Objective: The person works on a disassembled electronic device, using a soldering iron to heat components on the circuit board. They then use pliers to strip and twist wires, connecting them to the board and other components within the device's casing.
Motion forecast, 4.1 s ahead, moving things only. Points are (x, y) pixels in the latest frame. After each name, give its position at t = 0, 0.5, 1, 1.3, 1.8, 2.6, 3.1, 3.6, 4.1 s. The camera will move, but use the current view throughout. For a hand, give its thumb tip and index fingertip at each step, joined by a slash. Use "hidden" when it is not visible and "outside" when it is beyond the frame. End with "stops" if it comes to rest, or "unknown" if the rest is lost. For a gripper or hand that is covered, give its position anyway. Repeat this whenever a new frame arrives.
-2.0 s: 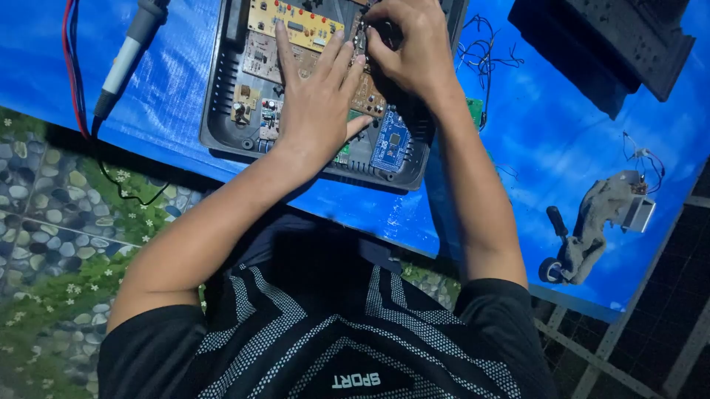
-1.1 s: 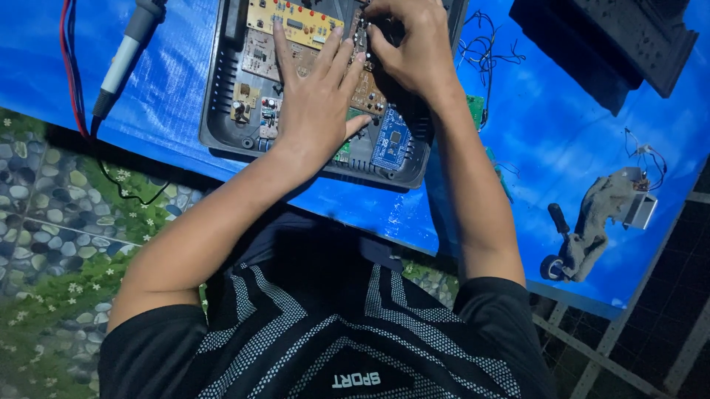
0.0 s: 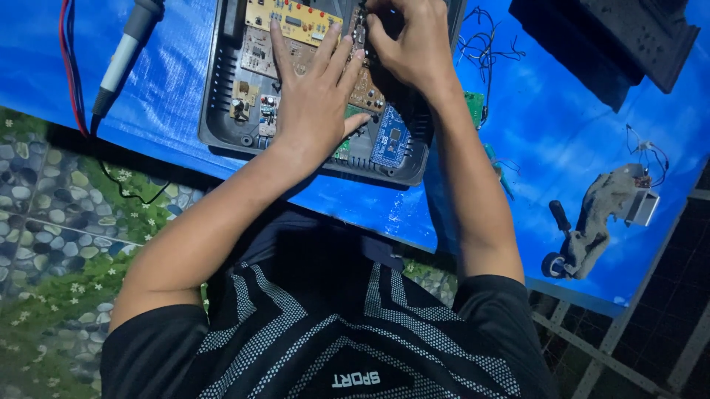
right hand: (374, 16)/(374, 3) (379, 14)/(375, 3) (378, 8)/(381, 7) (378, 8)/(380, 7) (374, 24)/(380, 9) (379, 24)/(386, 29) (375, 25)/(380, 20) (373, 24)/(383, 25) (374, 19)/(391, 28)

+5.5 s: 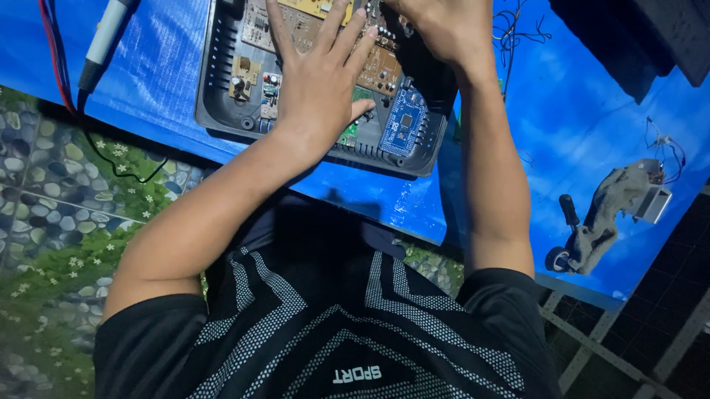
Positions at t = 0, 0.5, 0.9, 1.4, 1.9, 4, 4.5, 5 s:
right hand: outside outside outside outside/(405, 2) outside/(405, 7) unknown

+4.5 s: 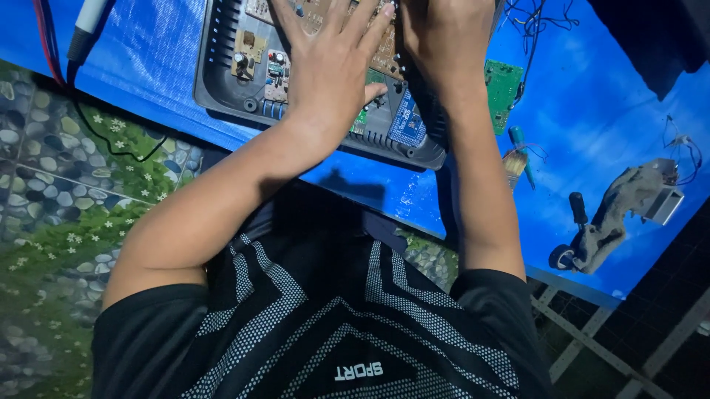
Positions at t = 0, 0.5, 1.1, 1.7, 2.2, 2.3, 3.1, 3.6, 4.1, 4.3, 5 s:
left hand: (383, 79)/outside (381, 78)/outside (382, 74)/outside (386, 97)/(382, 12) (328, 126)/(299, 51) (310, 115)/(277, 47) (297, 98)/(256, 30) (298, 98)/(256, 36) (300, 104)/(264, 48) (298, 110)/(274, 47) (269, 114)/(259, 74)

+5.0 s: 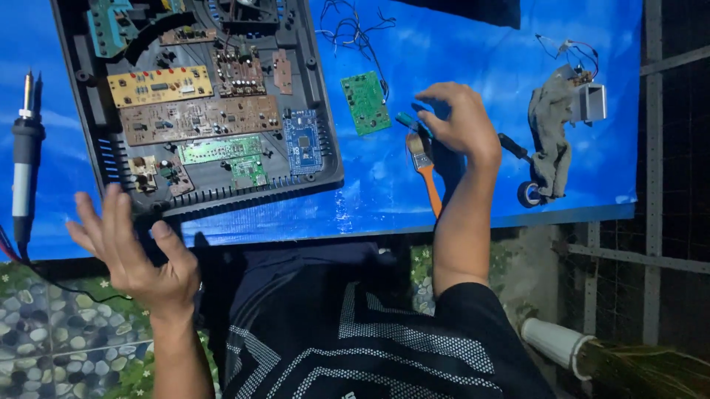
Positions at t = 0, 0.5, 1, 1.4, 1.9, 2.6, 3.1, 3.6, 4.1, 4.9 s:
short thin red wire: (419, 125) (403, 127) (328, 222) (325, 227) (387, 153) (367, 164) stops
left hand: (157, 217)/(129, 195) (246, 226)/(253, 207) (310, 230)/(320, 229) (300, 248)/(313, 250) (248, 241)/(254, 238) (235, 249)/(240, 255) (242, 248)/(244, 256) (244, 249)/(243, 250) (246, 251)/(243, 252) (250, 248)/(246, 252)
right hand: (422, 116)/(420, 95) (425, 116)/(421, 110) (340, 211)/(333, 213) (348, 209)/(341, 209) (415, 153)/(413, 147) (290, 170)/(283, 133) (291, 172)/(281, 132) (299, 164)/(287, 118) (300, 167)/(286, 123) (301, 167)/(278, 120)

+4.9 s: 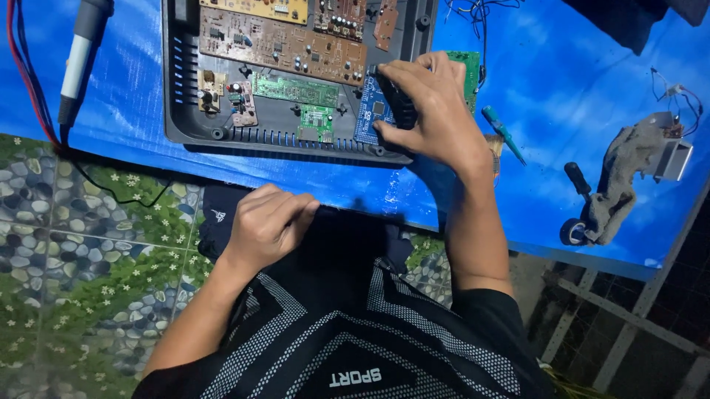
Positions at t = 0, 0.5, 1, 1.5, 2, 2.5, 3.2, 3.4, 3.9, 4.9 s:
left hand: (314, 200)/(309, 204) (307, 190)/(305, 196) (307, 187)/(307, 194) (308, 187)/(308, 195) (310, 188)/(308, 197) (308, 191)/(307, 196) (306, 189)/(306, 198) (303, 188)/(304, 195) (301, 186)/(301, 194) (315, 189)/(316, 195)
right hand: (384, 129)/(382, 69) (381, 128)/(383, 78) (382, 133)/(382, 82) (383, 134)/(383, 82) (340, 97)/(335, 49) (333, 80)/(316, 49) (327, 60)/(313, 30) (288, 28)/outside (284, 22)/outside (465, 169)/(481, 146)

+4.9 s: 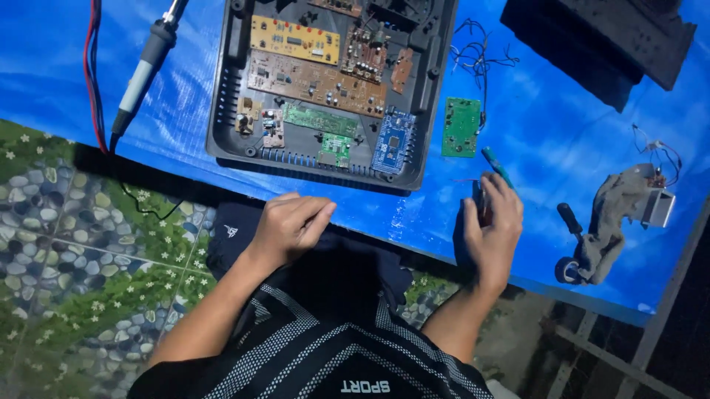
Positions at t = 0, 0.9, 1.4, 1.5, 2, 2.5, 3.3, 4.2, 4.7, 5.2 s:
short thin red wire: (470, 181) (462, 181) (458, 185) (455, 186) (396, 219) (379, 210) (374, 215) hidden hidden hidden
long black wire: (486, 86) (486, 86) (486, 86) (486, 86) (486, 86) (486, 86) (486, 86) (486, 86) (516, 69) (573, 84)
left hand: (333, 202)/(334, 209) (369, 211)/(364, 218) (366, 211)/(362, 218) (367, 210)/(363, 216) (382, 225)/(384, 202) (355, 204)/(357, 224) (352, 203)/(347, 234) (340, 217)/(341, 230) (334, 219)/(336, 228) (338, 186)/(342, 160)
right hand: (467, 197)/(481, 176) (468, 193)/(463, 183) (455, 191)/(454, 185) (453, 190)/(452, 187) (407, 212)/(405, 213) (391, 212)/(387, 206) (390, 212)/(386, 212) (485, 84)/(501, 71) (508, 71)/(512, 67) (544, 85)/(547, 86)

